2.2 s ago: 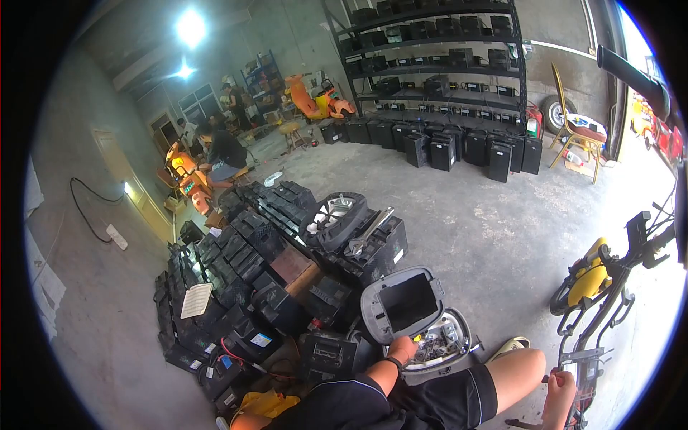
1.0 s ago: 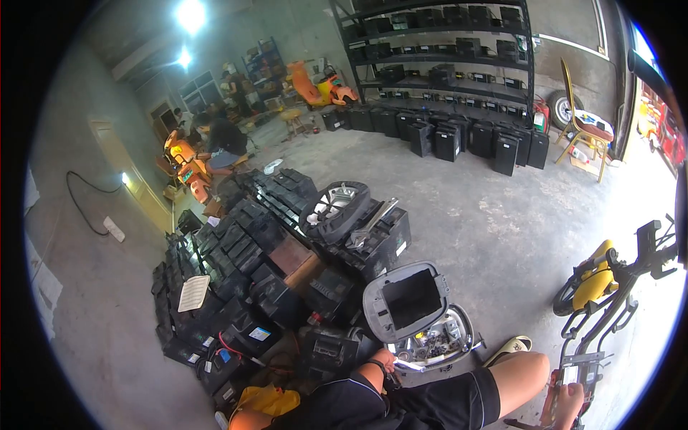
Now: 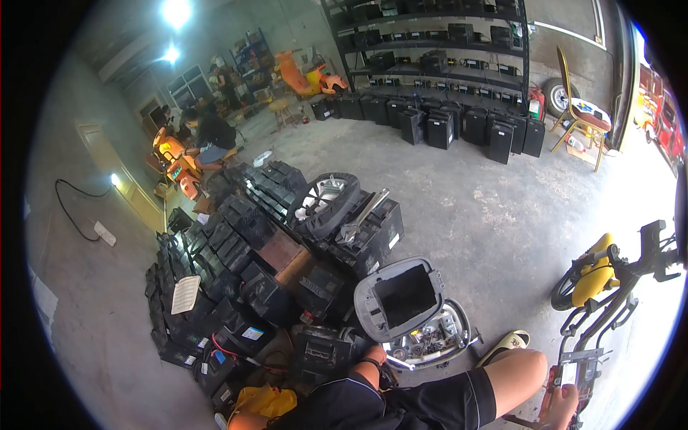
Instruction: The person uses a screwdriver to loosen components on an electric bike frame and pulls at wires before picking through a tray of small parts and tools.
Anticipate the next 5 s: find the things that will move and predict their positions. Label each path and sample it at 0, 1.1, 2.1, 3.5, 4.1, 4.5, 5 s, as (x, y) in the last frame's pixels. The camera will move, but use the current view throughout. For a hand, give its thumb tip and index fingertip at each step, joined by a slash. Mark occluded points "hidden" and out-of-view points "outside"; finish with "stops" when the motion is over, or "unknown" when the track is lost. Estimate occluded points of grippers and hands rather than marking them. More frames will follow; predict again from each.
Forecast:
left hand: (382, 361)/(382, 362) (382, 360)/(382, 359) (388, 361)/(387, 359) (391, 371)/(386, 366) (387, 371)/(383, 363) (389, 381)/(381, 372) (388, 373)/(385, 369)
right hand: (557, 387)/(563, 387) (554, 386)/(558, 388) (547, 390)/(552, 389) stops

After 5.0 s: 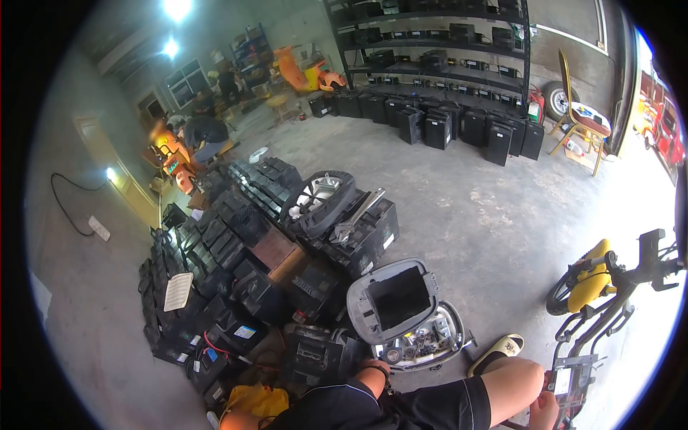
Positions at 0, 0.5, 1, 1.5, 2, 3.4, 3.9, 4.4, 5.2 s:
left hand: (380, 374)/(378, 371) (381, 370)/(379, 367) (398, 363)/(397, 361) (411, 366)/(413, 358) (425, 364)/(431, 353) (414, 363)/(416, 359) (413, 366)/(416, 362) (419, 359)/(421, 358) (417, 350)/(415, 345)
right hand: (536, 397)/(542, 394) (533, 399)/(541, 394) (532, 403)/(537, 403) (536, 414)/(543, 409) (547, 408)/(552, 403) (541, 396)/(543, 390) (519, 413)/(521, 407) (521, 414)/(527, 408) (523, 378)/(528, 380)

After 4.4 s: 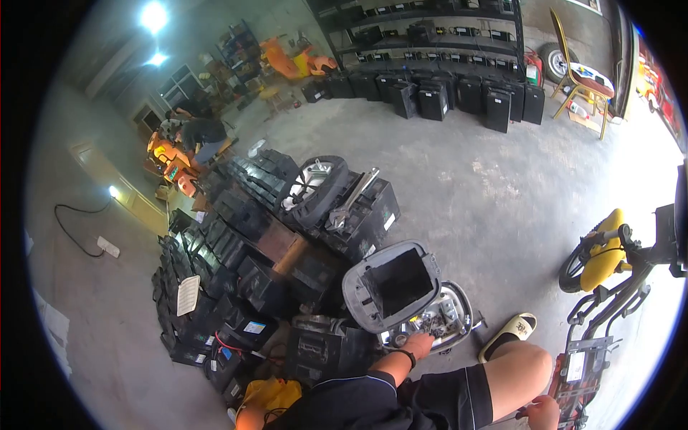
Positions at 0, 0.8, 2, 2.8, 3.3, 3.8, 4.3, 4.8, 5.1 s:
left hand: (425, 345)/(427, 343) (423, 335)/(422, 330) (420, 324)/(419, 323) (441, 326)/(436, 322) (436, 325)/(432, 322) (430, 330)/(430, 325) (430, 326)/(432, 318) (432, 320)/(431, 317) (432, 318)/(433, 309)
right hand: (528, 407)/(535, 399) (528, 372)/(534, 373) (539, 328)/(543, 353) (545, 338)/(547, 362) (549, 326)/(551, 351) (546, 327)/(548, 351) (544, 322)/(547, 346) (545, 315)/(547, 339) (549, 321)/(550, 343)

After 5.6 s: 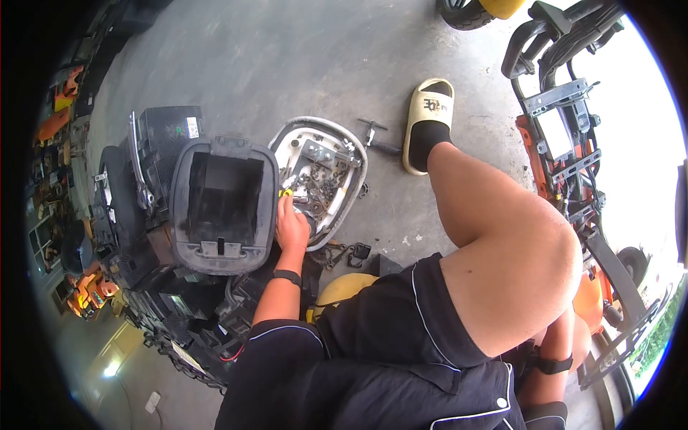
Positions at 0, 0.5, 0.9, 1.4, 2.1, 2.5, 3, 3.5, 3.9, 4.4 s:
gray plastic storage bin: (224, 204) (224, 204) (196, 204) (178, 186) (188, 183) stops
white gray-rimmed parts tray: (316, 182) (316, 182) (316, 182) (316, 182) (316, 182) (310, 182) (309, 162) (332, 126) (340, 139) (343, 141)
green and yellow pliers: (286, 189) (290, 187) (268, 196) stops
left hand: (296, 212)/(289, 194) (302, 193)/(287, 185) (261, 192)/(257, 201) (179, 205)/(199, 186) (352, 215)/(335, 203) (343, 209)/(346, 182) (352, 187)/(355, 154) (365, 163)/(378, 144) (365, 187)/(380, 170) (323, 182)/(300, 164)
right hand: (463, 172)/(494, 196) (472, 161)/(502, 185) (497, 194)/(515, 202) (506, 292)/(521, 247) (474, 205)/(506, 229) (508, 238)/(517, 237) (526, 286)/(524, 272) (520, 290)/(521, 271) (512, 289)/(512, 269) (520, 293)/(517, 274)

